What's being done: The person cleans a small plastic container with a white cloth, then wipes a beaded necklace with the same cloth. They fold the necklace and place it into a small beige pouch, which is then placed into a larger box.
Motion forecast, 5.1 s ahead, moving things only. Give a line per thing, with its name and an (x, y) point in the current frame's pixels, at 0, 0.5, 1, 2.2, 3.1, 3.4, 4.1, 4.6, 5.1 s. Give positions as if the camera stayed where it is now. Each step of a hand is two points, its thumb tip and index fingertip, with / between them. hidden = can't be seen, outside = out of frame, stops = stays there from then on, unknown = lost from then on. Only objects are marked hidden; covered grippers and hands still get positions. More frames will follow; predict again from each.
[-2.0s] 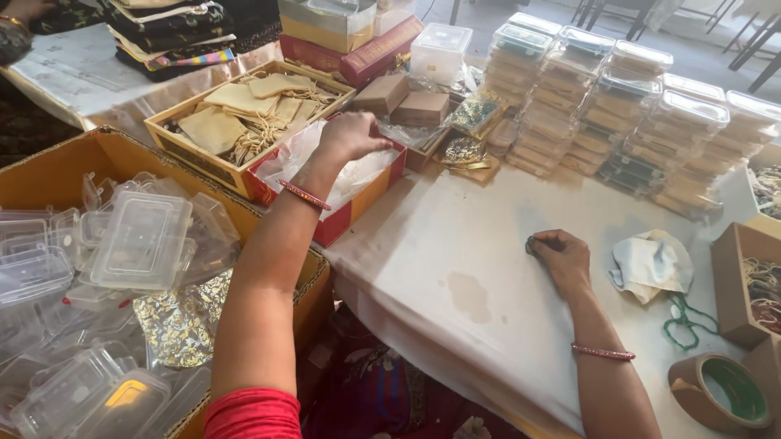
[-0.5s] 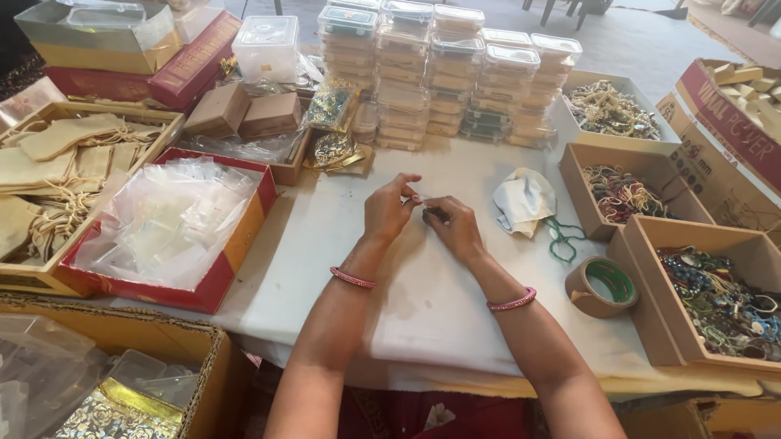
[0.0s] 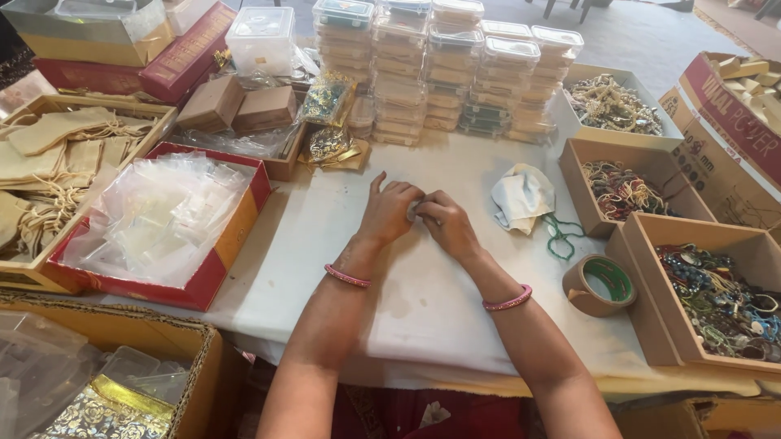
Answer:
left hand: (415, 214)/(425, 196) (429, 222)/(424, 198) (426, 219)/(421, 200) (420, 210)/(416, 191) (418, 207)/(418, 173) (417, 209)/(415, 171) (416, 195)/(407, 165) (412, 181)/(396, 158) (227, 123)/(211, 104)
right hand: (422, 217)/(419, 209) (432, 194)/(435, 188) (412, 211)/(411, 207) (433, 194)/(432, 188) (416, 209)/(429, 190) (403, 224)/(408, 203) (441, 188)/(455, 169) (441, 201)/(458, 176) (419, 222)/(425, 197)

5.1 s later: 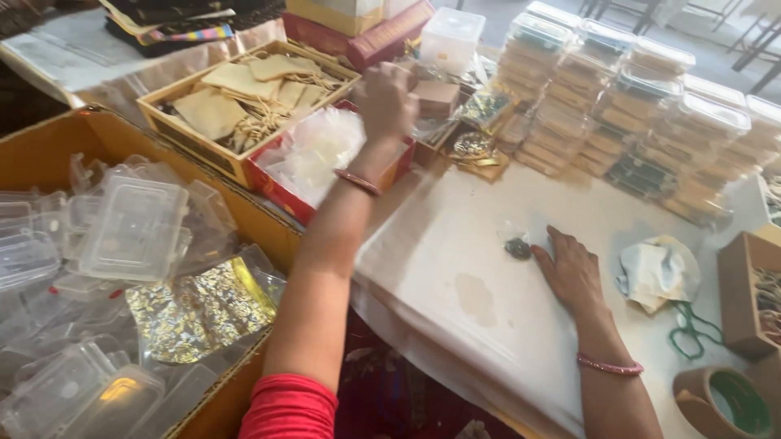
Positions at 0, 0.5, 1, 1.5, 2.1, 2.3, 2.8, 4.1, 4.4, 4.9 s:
dark beaded necklace: (517, 249) (517, 249) (517, 249) (517, 249) (533, 271) (528, 263) (537, 242) (537, 234) (547, 229) hidden
small clear plastic bag: (516, 241) (516, 241) (516, 241) (516, 241) (532, 263) (527, 256) (539, 241) (534, 235) (545, 229) hidden
beige drawstring pouch: (210, 118) (210, 118) (198, 95) (230, 66) (520, 193) (512, 192) (522, 194) (532, 198) (559, 219) (581, 222)
left hand: (409, 93)/(405, 74) (234, 123)/(243, 121) (242, 113)/(250, 108) (238, 75)/(239, 64) (519, 221)/(518, 215) (520, 226)/(510, 223) (526, 216)/(528, 206) (528, 231)/(552, 224) (543, 233)/(559, 216) (558, 232)/(559, 220)
right hand: (536, 249)/(552, 228) (537, 250)/(551, 230) (538, 250)/(548, 235) (537, 241)/(546, 219) (527, 251)/(536, 246) (537, 241)/(542, 244) (551, 239)/(547, 225) (542, 241)/(549, 227) (557, 230)/(579, 218) (566, 227)/(586, 218)

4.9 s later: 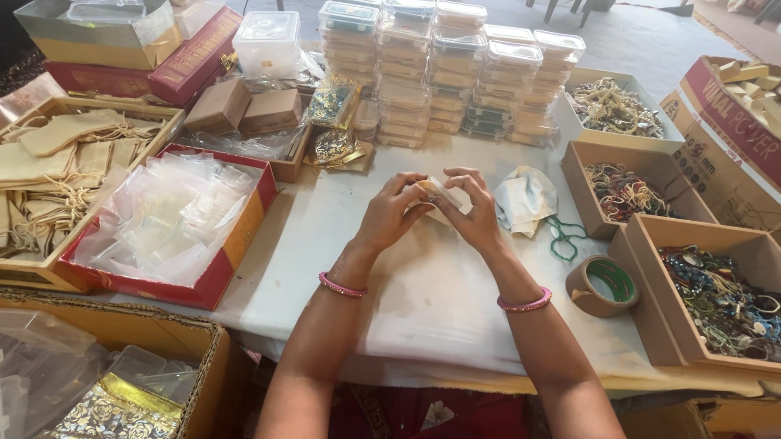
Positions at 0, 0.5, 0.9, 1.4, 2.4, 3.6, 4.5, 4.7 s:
beige drawstring pouch: (437, 199) (427, 194) (416, 188) (436, 199) (425, 222) (412, 208) stops
white cloth: (526, 200) (526, 200) (526, 200) (525, 189) (425, 195) (514, 202) stops
left hand: (431, 208)/(426, 197) (425, 191)/(416, 183) (415, 184)/(402, 182) (396, 173)/(393, 180) (406, 208)/(398, 204) (389, 228)/(387, 223) (404, 220)/(409, 219) (405, 224)/(400, 220)
right hand: (435, 200)/(447, 186) (430, 211)/(459, 168) (479, 179)/(494, 160) (504, 206)/(504, 189) (447, 214)/(435, 200) (452, 210)/(447, 206) (428, 227)/(419, 218) (430, 226)/(428, 221)

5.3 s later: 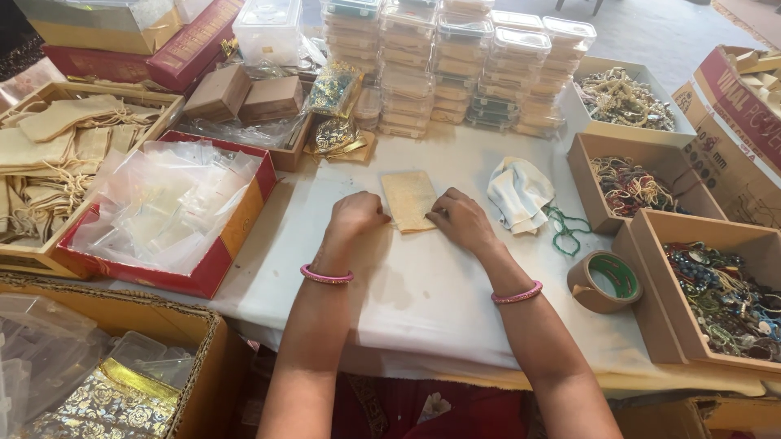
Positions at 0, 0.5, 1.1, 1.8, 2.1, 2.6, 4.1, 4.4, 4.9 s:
beige drawstring pouch: (410, 200) (414, 201) (413, 197) (421, 223) (422, 226) (426, 219) (453, 200) (452, 195) (441, 196)
left hand: (389, 221)/(378, 215) (396, 218)/(389, 213) (422, 224)/(419, 216) (404, 216)/(411, 207) (411, 220)/(403, 209) (424, 204)/(421, 193) (8, 355)/outside outside (92, 312)/(14, 293)
right hand: (430, 215)/(434, 212) (431, 217)/(433, 214) (433, 224)/(427, 213) (429, 215)/(427, 201) (430, 216)/(432, 209) (426, 211)/(423, 206) (452, 194)/(452, 191) (452, 188)/(453, 185) (442, 190)/(443, 187)

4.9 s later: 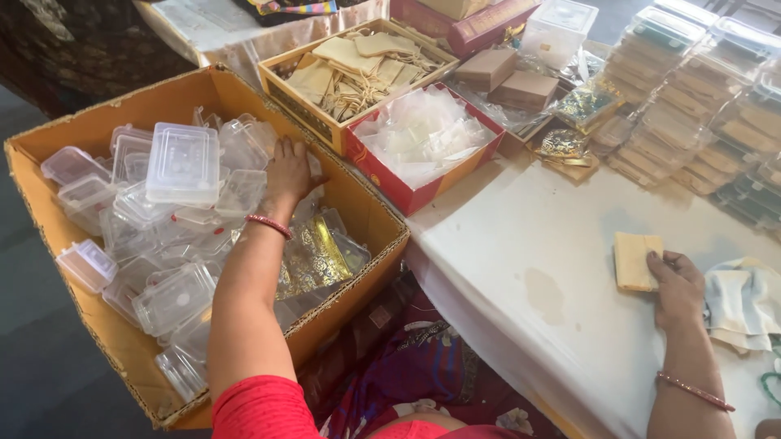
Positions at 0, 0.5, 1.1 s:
beige drawstring pouch: (637, 261) (640, 269) (654, 268)
white cloth: (743, 304) (743, 304) (757, 296)
small clear plastic container: (305, 168) (307, 16) (687, 197)
left hand: (326, 180)/(301, 142) (306, 51)/outside (683, 202)/(660, 161)
right hand: (651, 254)/(652, 252) (630, 258)/(637, 262) (736, 302)/(758, 301)

